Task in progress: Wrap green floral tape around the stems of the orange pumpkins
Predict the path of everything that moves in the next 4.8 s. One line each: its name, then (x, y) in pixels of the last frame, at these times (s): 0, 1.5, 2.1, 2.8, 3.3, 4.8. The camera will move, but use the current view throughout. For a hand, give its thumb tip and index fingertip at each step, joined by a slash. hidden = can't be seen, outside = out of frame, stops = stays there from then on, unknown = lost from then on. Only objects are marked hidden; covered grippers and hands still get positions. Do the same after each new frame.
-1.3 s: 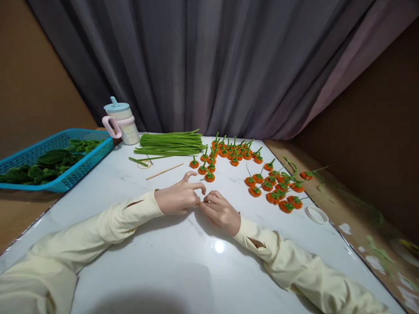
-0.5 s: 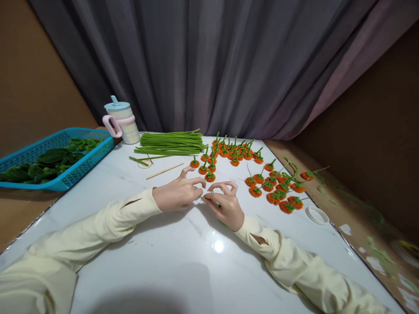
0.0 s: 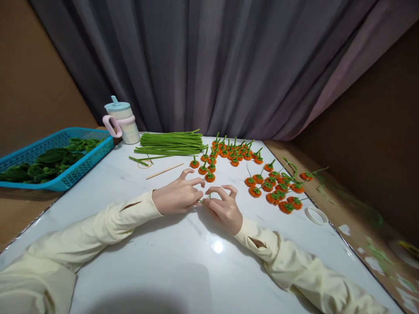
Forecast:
left hand: (199, 202)/(194, 202) (192, 198)/(194, 201) (200, 200)/(196, 200) (189, 203)/(193, 207) (188, 198)/(194, 202) (196, 197)/(192, 201)

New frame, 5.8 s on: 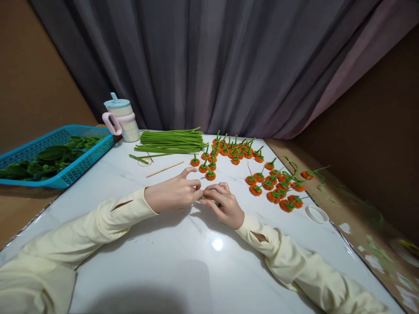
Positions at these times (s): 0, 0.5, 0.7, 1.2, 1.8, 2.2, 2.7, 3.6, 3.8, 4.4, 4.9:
left hand: (193, 191)/(192, 198) (198, 190)/(192, 196) (197, 190)/(192, 196) (183, 191)/(190, 196) (193, 190)/(194, 193) (196, 191)/(196, 194) (188, 195)/(195, 199) (191, 191)/(192, 199) stops
right hand: (203, 199)/(199, 196) (201, 199)/(199, 192) (202, 198)/(200, 197) (206, 197)/(200, 196) (205, 194)/(201, 194) (205, 193)/(201, 194) (204, 196)/(202, 198) (206, 198)/(201, 201) (206, 198)/(200, 201) (205, 201)/(201, 205) (206, 200)/(199, 203)

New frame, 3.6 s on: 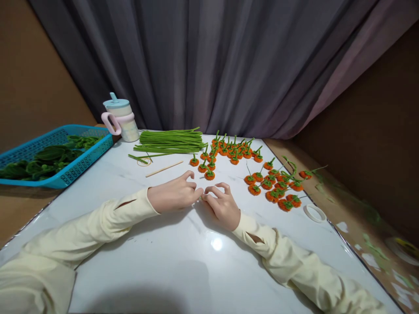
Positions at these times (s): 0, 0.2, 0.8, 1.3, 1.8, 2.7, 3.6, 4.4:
left hand: (191, 191)/(192, 199) (189, 192)/(190, 200) (193, 194)/(196, 200) (191, 193)/(193, 199) (184, 191)/(194, 197) (197, 197)/(193, 200) (197, 192)/(194, 197) (184, 196)/(190, 204)

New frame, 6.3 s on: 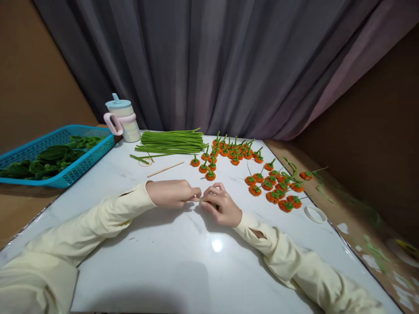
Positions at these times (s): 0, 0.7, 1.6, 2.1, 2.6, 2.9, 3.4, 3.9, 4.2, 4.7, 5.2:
small orange pumpkin with green stem: hidden (173, 206) hidden hidden hidden hidden (167, 204) (166, 205) (166, 205) (165, 206) (164, 208)
left hand: (189, 198)/(191, 202) (202, 206)/(195, 216) (198, 205)/(194, 212) (192, 210)/(190, 219) (191, 203)/(189, 211) (192, 206)/(189, 214) (195, 213)/(188, 216) (192, 206)/(188, 212) (191, 207)/(187, 213) (191, 209)/(184, 217) (190, 213)/(182, 219)
right hand: (202, 201)/(202, 208) (200, 213)/(198, 218) (199, 207)/(196, 213) (195, 213)/(191, 221) (197, 207)/(193, 213) (197, 207)/(192, 214) (196, 209)/(188, 217) (196, 209)/(190, 217) (195, 211)/(189, 217) (193, 217)/(186, 220) (193, 221)/(190, 229)

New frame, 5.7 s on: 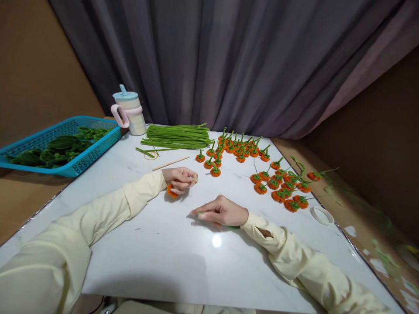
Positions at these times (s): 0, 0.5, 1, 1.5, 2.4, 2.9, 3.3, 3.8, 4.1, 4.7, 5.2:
small orange pumpkin with green stem: (172, 191) (198, 191) (202, 197) (203, 197) (212, 186) (218, 180) (218, 179) (216, 180) (217, 180) (218, 181) (226, 189)
left hand: (193, 180)/(189, 185) (214, 177)/(216, 176) (215, 183)/(223, 169) (196, 179)/(200, 185) (205, 181)/(181, 190) (204, 174)/(204, 177) (204, 177)/(199, 181) (192, 176)/(192, 179) (198, 191)/(180, 181) (207, 178)/(197, 182) (214, 186)/(202, 188)
right hand: (199, 218)/(190, 216) (202, 196)/(195, 178) (203, 197)/(197, 191) (203, 200)/(201, 194) (208, 192)/(210, 181) (214, 182)/(219, 176) (213, 181)/(218, 175) (211, 182)/(216, 177) (213, 181)/(217, 177) (213, 183)/(219, 177) (246, 205)/(249, 179)

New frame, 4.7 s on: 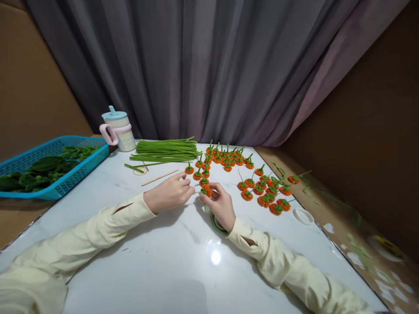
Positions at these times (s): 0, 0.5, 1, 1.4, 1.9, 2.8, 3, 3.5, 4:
small orange pumpkin with green stem: (206, 191) (211, 199) (230, 208) (280, 208) (312, 208) (303, 213) (293, 210) stops
left hand: (194, 190)/(185, 194) (198, 197)/(188, 200) (221, 206)/(208, 210) (281, 194)/(270, 191) (317, 196)/(314, 194) (308, 201)/(314, 207) (302, 205)/(302, 206) (299, 187)/(283, 189) (187, 192)/(176, 198)
right hand: (200, 193)/(206, 188) (229, 212)/(229, 187) (309, 275)/(308, 258) (324, 280)/(317, 268) (325, 281)/(316, 269) (324, 281)/(316, 271) (324, 282)/(315, 270) (322, 280)/(314, 270) (263, 241)/(251, 226)

